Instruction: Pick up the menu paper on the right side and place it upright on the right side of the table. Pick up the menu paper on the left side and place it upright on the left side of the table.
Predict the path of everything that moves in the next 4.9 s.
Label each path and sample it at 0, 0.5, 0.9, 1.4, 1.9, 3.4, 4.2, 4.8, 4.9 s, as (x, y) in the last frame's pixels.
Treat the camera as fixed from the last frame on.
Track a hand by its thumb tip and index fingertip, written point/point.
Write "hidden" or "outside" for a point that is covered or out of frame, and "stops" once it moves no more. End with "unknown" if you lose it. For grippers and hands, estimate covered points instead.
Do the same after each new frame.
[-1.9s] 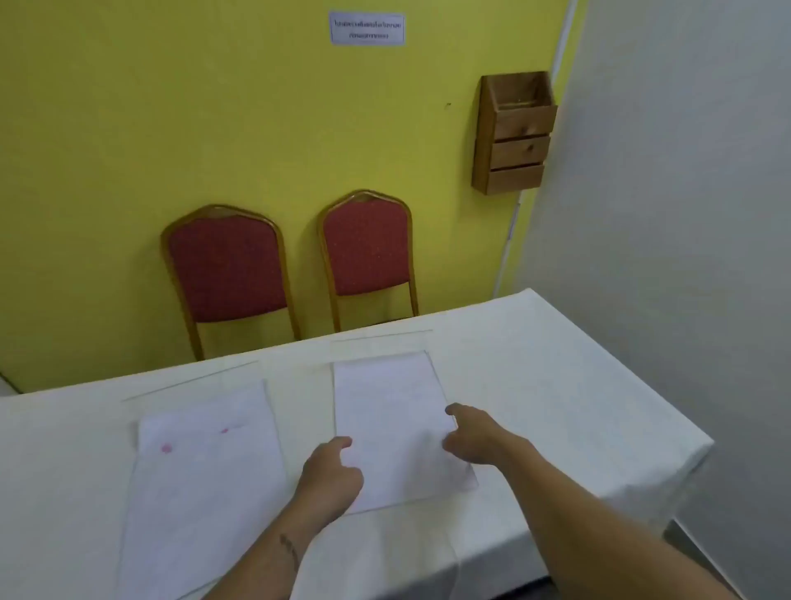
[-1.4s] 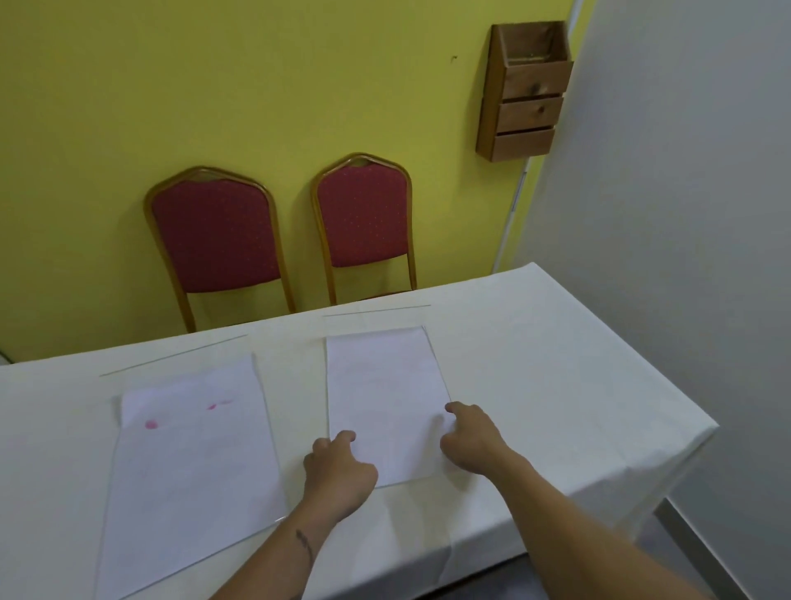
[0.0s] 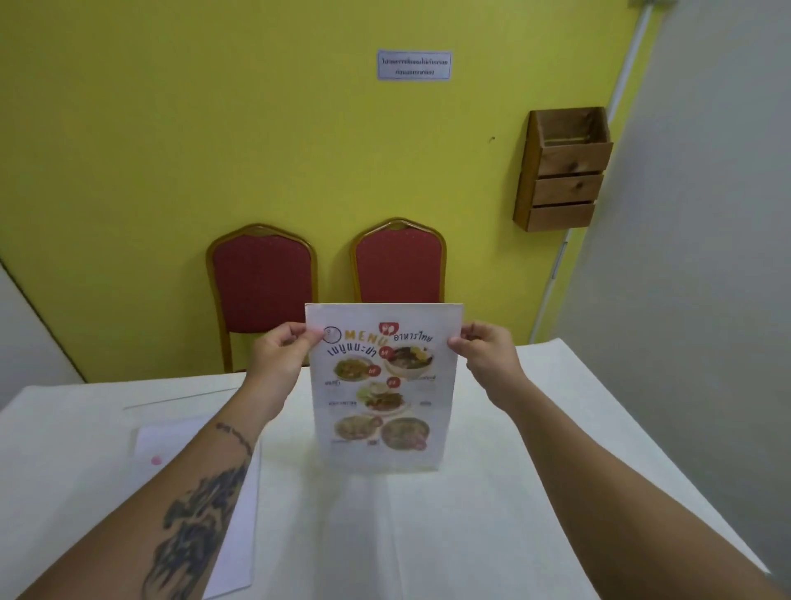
Thai food menu in clear stand: (383, 390) (387, 405) stops
Chinese food menu in clear stand: (185, 476) (185, 476) (185, 476) (185, 476) (185, 476) (161, 453) (148, 439) (158, 444) (159, 444)
left hand: (322, 326)/(321, 334) (322, 344)/(322, 345) (325, 362)/(327, 348) (291, 396)/(292, 374) (118, 531)/(139, 486) (37, 496)/(41, 478) (37, 393)/(37, 392) (46, 411)/(59, 380) (50, 410)/(61, 377)
right hand: (452, 342)/(448, 341) (451, 347)/(448, 351) (458, 364)/(451, 348) (463, 392)/(458, 357) (276, 511)/(280, 471) (233, 485)/(212, 452) (207, 366)/(198, 371) (222, 390)/(210, 373) (226, 391)/(211, 372)

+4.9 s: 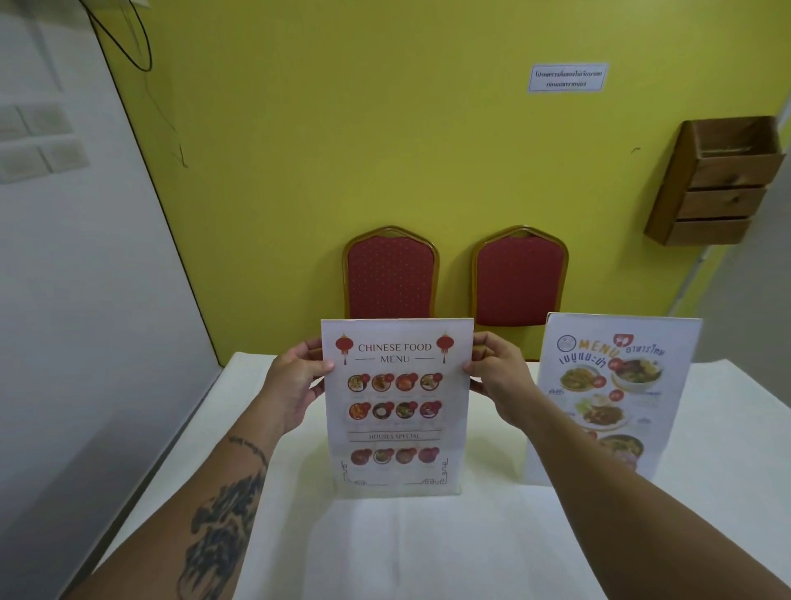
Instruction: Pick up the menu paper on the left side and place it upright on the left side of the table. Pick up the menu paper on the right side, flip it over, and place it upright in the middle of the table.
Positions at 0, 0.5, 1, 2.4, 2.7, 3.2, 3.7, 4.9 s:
Thai food menu in clear stand: (606, 407) (606, 407) (606, 407) (606, 407) (606, 407) (606, 407) (602, 404) (715, 341)
Chinese food menu in clear stand: (395, 411) (378, 387) (299, 356) (277, 350) (277, 350) (277, 350) (277, 350) hidden
left hand: (334, 369)/(338, 343) (313, 354)/(313, 331) (229, 330)/(230, 306) (206, 337)/(201, 315) (318, 334)/(316, 316) (534, 364)/(535, 346) (559, 352)/(552, 327) (672, 290)/(678, 273)
right hand: (467, 370)/(457, 352) (439, 343)/(431, 325) (349, 307)/(339, 293) (371, 324)/(363, 299) (462, 352)/(453, 322) (704, 391)/(695, 353) (694, 372)/(685, 334) outside

